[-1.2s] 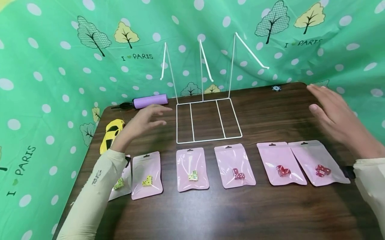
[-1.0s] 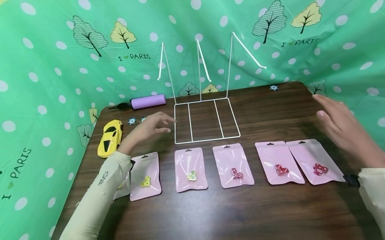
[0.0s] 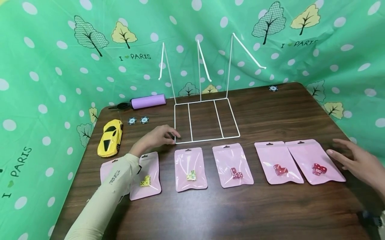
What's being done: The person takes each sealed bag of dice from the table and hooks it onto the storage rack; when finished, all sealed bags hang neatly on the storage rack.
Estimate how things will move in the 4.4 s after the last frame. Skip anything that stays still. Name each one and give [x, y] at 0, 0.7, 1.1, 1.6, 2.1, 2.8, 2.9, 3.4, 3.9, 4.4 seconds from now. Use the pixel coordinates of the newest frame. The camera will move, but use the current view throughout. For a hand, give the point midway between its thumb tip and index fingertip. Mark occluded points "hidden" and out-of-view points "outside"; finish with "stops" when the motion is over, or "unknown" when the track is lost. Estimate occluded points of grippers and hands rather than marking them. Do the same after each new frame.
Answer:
pink bag of red dice: [315, 161] [315, 161] [315, 161] [319, 158] [320, 147] [310, 119] [307, 117] [290, 102] [273, 96] [265, 94]
right hand: [341, 146] [337, 158] [335, 159] [336, 155] [338, 145] [331, 116] [328, 114] [310, 101] [295, 94] [285, 90]

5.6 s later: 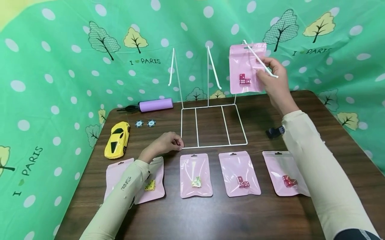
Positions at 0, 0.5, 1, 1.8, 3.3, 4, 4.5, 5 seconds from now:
right hand: [264, 65] [274, 69] [282, 67] [335, 93] [318, 170] [306, 172] [299, 170] [300, 169]

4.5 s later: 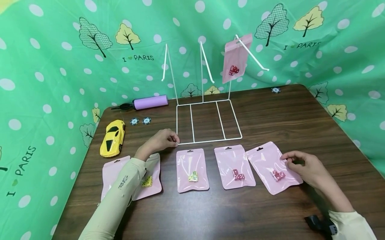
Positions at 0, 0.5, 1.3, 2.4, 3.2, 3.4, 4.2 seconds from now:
pink bag of red dice: [274, 167] [273, 165] [279, 140] [280, 108] [265, 96] [261, 92] [246, 73]
right hand: [291, 161] [292, 161] [301, 137] [310, 108] [291, 94] [286, 90] [268, 69]

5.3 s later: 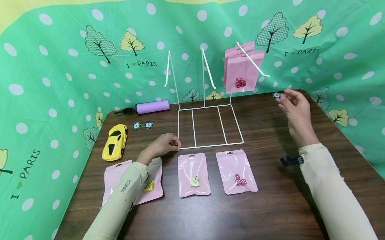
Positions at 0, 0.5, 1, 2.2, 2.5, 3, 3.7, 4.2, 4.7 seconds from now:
pink bag of red dice: [236, 172] [236, 172] [236, 172] [236, 172] [234, 173] [234, 173] [234, 162] [237, 154] [239, 142]
right hand: [290, 93] [292, 122] [285, 151] [257, 168] [255, 169] [253, 171] [252, 161] [258, 154] [263, 143]

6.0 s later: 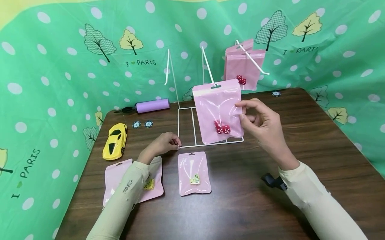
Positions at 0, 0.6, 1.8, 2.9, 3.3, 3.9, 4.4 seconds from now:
pink bag of red dice: [219, 112] [215, 102] [205, 75] [204, 69] stops
right hand: [245, 112] [238, 101] [225, 73] [262, 102] [277, 112] [278, 120] [265, 136]

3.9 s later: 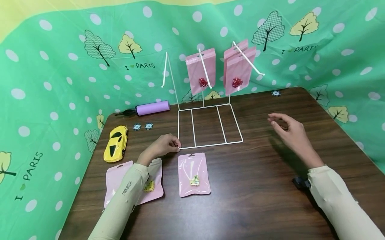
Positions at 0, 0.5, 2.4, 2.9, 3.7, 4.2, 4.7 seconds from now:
pink bag of yellow dice: [114, 177] [114, 177] hidden [119, 184] [113, 184] [134, 138] [155, 112]
right hand: [277, 120] [264, 136] [248, 138] stops

